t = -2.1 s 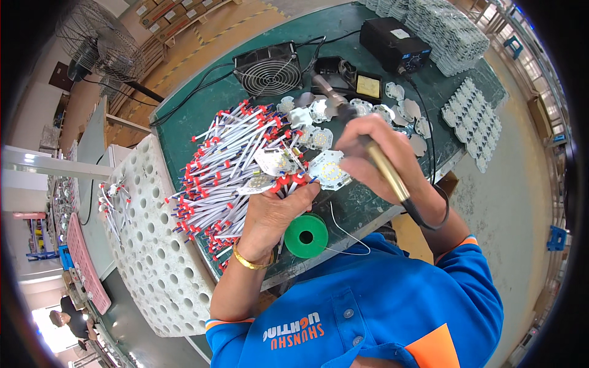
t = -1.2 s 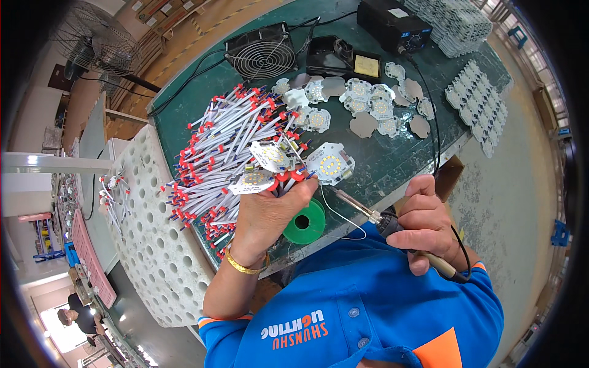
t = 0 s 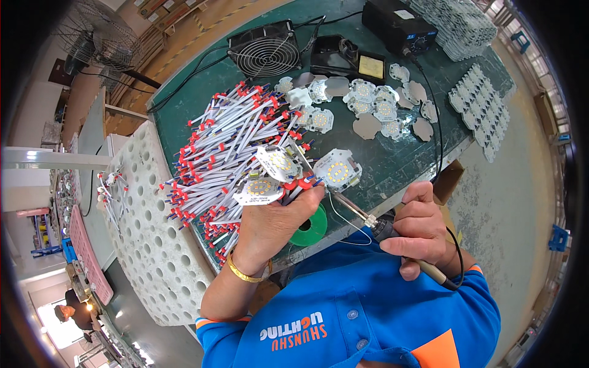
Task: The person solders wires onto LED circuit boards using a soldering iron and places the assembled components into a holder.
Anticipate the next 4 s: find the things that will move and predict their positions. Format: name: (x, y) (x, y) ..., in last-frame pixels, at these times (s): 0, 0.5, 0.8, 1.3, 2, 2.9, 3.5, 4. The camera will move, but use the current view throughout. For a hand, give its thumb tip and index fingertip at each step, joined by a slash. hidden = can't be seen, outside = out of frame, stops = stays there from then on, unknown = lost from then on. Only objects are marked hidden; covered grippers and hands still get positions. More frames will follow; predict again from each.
soldering iron with gold handle: (390, 234) (378, 233) (397, 225) (396, 225) (397, 221) (395, 232) (389, 231) (388, 232)
bunch of wired LED boards: (280, 179) (275, 171) (273, 166) (274, 168) (254, 179) (283, 193) stops
white LED circuit board: (337, 169) (332, 162) (329, 160) (330, 162) (309, 164) (329, 170) stops
left hand: (320, 190)/(310, 182) (315, 179)/(310, 174) (313, 178)/(310, 172) (312, 178)/(310, 172) (290, 185)/(292, 180) (315, 194)/(321, 194) stops
right hand: (397, 272)/(384, 243) (377, 239)/(372, 240) (398, 246)/(389, 235) (403, 253)/(389, 233) (405, 255)/(389, 229) (402, 247)/(391, 244) (396, 243)/(387, 244) (396, 243)/(387, 246)

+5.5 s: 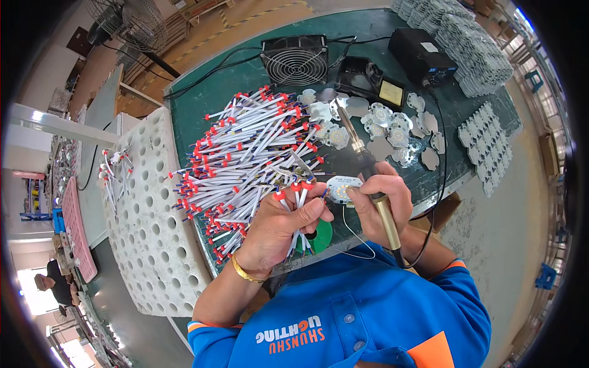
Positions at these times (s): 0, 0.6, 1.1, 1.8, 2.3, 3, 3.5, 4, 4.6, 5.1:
soldering iron with gold handle: (371, 175) (373, 182) (380, 188) (390, 189) (410, 231) (409, 246) (402, 247) (405, 238) (371, 190) (373, 196)
bunch of wired LED boards: (293, 186) (297, 189) (300, 194) (302, 195) (297, 203) (301, 205) (297, 206) (297, 204) (298, 196) (300, 189)
white LED circuit board: (344, 190) (347, 195) (353, 200) (354, 205) (349, 216) (354, 219) (354, 218) (349, 216) (349, 208) (352, 221)
left hand: (319, 200)/(325, 187) (326, 203)/(333, 197) (326, 202)/(337, 192) (330, 201)/(339, 199) (327, 215)/(332, 207) (332, 219)/(336, 208) (330, 219)/(334, 208) (325, 213)/(331, 208) unknown
right hand: (345, 189)/(363, 186) (347, 200)/(363, 198) (351, 203)/(373, 201) (369, 215)/(385, 201) (418, 252)/(408, 242) (414, 253)/(406, 261) (409, 254)/(398, 261) (409, 247)/(402, 253) (356, 212)/(366, 195) (362, 218)/(372, 207)

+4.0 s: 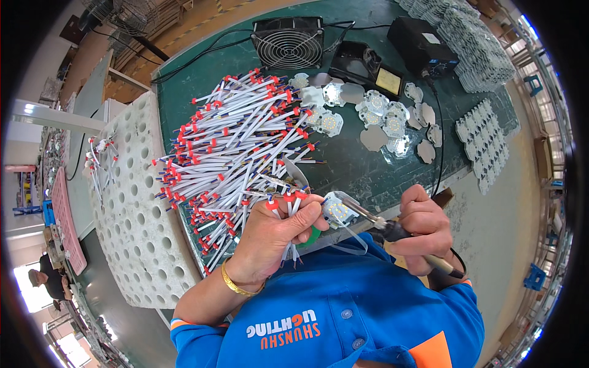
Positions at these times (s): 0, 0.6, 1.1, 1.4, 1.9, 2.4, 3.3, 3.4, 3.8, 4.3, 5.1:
soldering iron with gold handle: (399, 235) (365, 182) (368, 189) (359, 177) (382, 141) (403, 139) (422, 151) (425, 150) (387, 143) (385, 127) (394, 142)
bunch of wired LED boards: (285, 195) (287, 186) (289, 179) (292, 178) (203, 182) (96, 183) (116, 134) (120, 132) stops
white LED circuit board: (341, 209) (341, 200) (344, 215) (336, 207) (239, 160) hidden hidden hidden hidden hidden hidden
white LED circuit board: (374, 138) (374, 138) (374, 138) (374, 138) (374, 138) (374, 138) (374, 138) (374, 138) (374, 138) (372, 143) (368, 151)
right hand: (403, 244)/(396, 250) (348, 205)/(360, 188) (355, 212)/(367, 201) (347, 204)/(360, 184) (366, 155)/(377, 141) (391, 143)/(394, 130) (409, 158)/(415, 151) (410, 156)/(415, 149) (381, 156)/(383, 142) (385, 140)/(380, 127) (379, 151)/(389, 144)

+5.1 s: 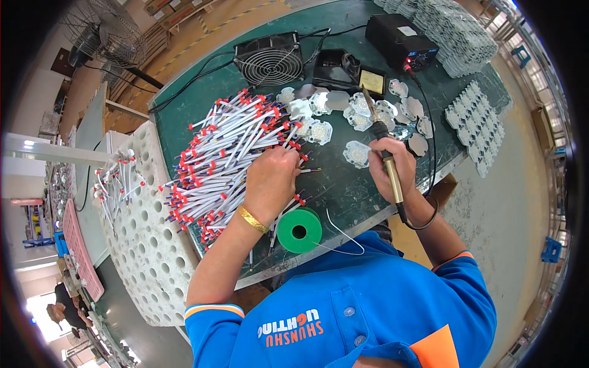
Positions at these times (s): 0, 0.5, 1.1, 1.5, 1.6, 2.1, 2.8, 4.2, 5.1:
soldering iron with gold handle: (383, 141) (374, 139) (374, 146) (373, 151) (372, 150) (344, 138) (350, 123) (343, 139) (328, 144)
white LED circuit board: (358, 154) (345, 158) (348, 163) (348, 165) (347, 164) (317, 161) (328, 148) (325, 158) (317, 168)
white wire with red plug: (287, 145) (267, 167) (290, 166) (298, 161) (298, 161) (298, 171) (295, 163) (294, 176) (292, 183)
left hand: (296, 170)/(294, 164) (252, 167)/(258, 156) (296, 176)/(284, 170) (298, 170)/(289, 158) (298, 168)/(292, 156) (308, 165)/(307, 152) (300, 164)/(306, 151) (306, 175)/(306, 167) (308, 186)/(308, 180)
right hand: (370, 151)/(378, 143) (362, 153)/(370, 145) (363, 158)/(370, 150) (362, 161)/(369, 152) (360, 161)/(367, 152) (329, 159)/(337, 143) (334, 151)/(346, 129) (333, 158)/(337, 140) (322, 174)/(319, 149)

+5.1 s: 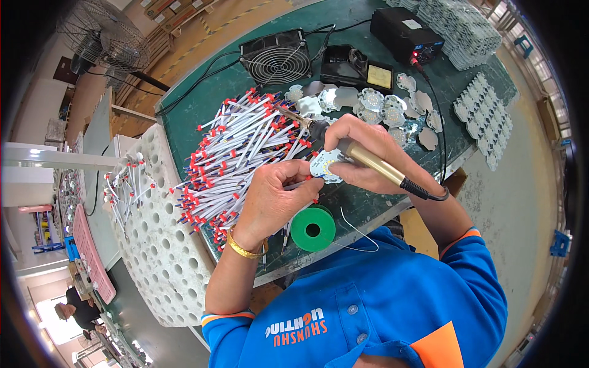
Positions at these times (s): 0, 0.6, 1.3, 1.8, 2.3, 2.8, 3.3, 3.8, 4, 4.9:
soldering iron with gold handle: (339, 142) (418, 204) (400, 241) (398, 243) (393, 244) (395, 176) (362, 173) (367, 175) (366, 177) (412, 235)
white LED circuit board: (329, 166) (334, 177) (340, 187) (338, 187) (336, 185) (340, 184) (337, 182) (341, 187) (341, 188) (350, 214)
white wire with red plug: (304, 181) hidden hidden hidden hidden hidden hidden hidden hidden (325, 214)
left hand: (320, 184)/(319, 178) (326, 200)/(321, 210) (331, 210)/(328, 218) (330, 210)/(330, 217) (328, 209)/(329, 217) (332, 206)/(331, 213) (327, 197)/(326, 178) (325, 197)/(328, 187) (327, 198)/(328, 189) (335, 218)/(330, 209)
right hand: (334, 171)/(330, 147) (430, 253)/(412, 207) (408, 254)/(397, 251) (405, 252)/(394, 255) (399, 248)/(389, 255) (385, 202)/(386, 186) (345, 185)/(355, 180) (343, 189)/(363, 184) (341, 192)/(362, 186) (420, 246)/(409, 246)

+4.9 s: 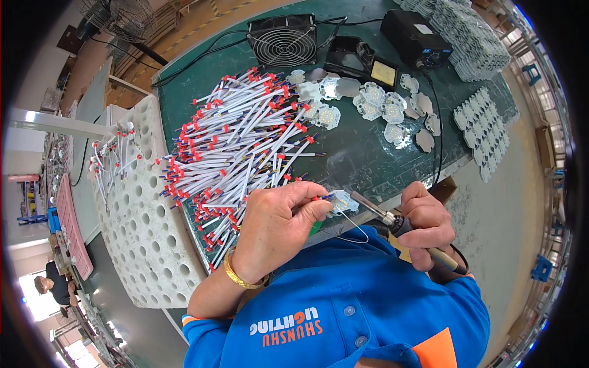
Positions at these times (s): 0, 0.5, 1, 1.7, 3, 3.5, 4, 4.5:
soldering iron with gold handle: (405, 230) (398, 234) (390, 235) (382, 186) (415, 138) (409, 130) (378, 116) (355, 118)
white LED circuit board: (341, 202) (343, 204) (342, 202) (340, 197) hidden (285, 125) (260, 142) (276, 148)
white LED circuit board: (395, 133) (395, 133) (395, 133) (395, 133) (395, 132) (393, 138) (349, 137) (327, 135)
white wire with red plug: (315, 200) (314, 202) (313, 201) hidden hidden (276, 141) (270, 152) (261, 167)
white wire with red plug: hidden hidden hidden hidden hidden (288, 152) (288, 161) (297, 171)
left hand: (325, 204)/(321, 195) (326, 206)/(321, 197) (325, 205)/(320, 198) (326, 196)/(324, 190) (308, 153)/(297, 145) (301, 138)/(296, 136) (291, 153)/(299, 143) (312, 171)/(304, 160)
right hand: (412, 242)/(401, 240) (401, 240)/(394, 248) (397, 240)/(385, 247) (372, 205)/(374, 199) (402, 145)/(410, 133) (395, 144)/(404, 129) (353, 133)/(371, 123) (331, 135)/(347, 122)

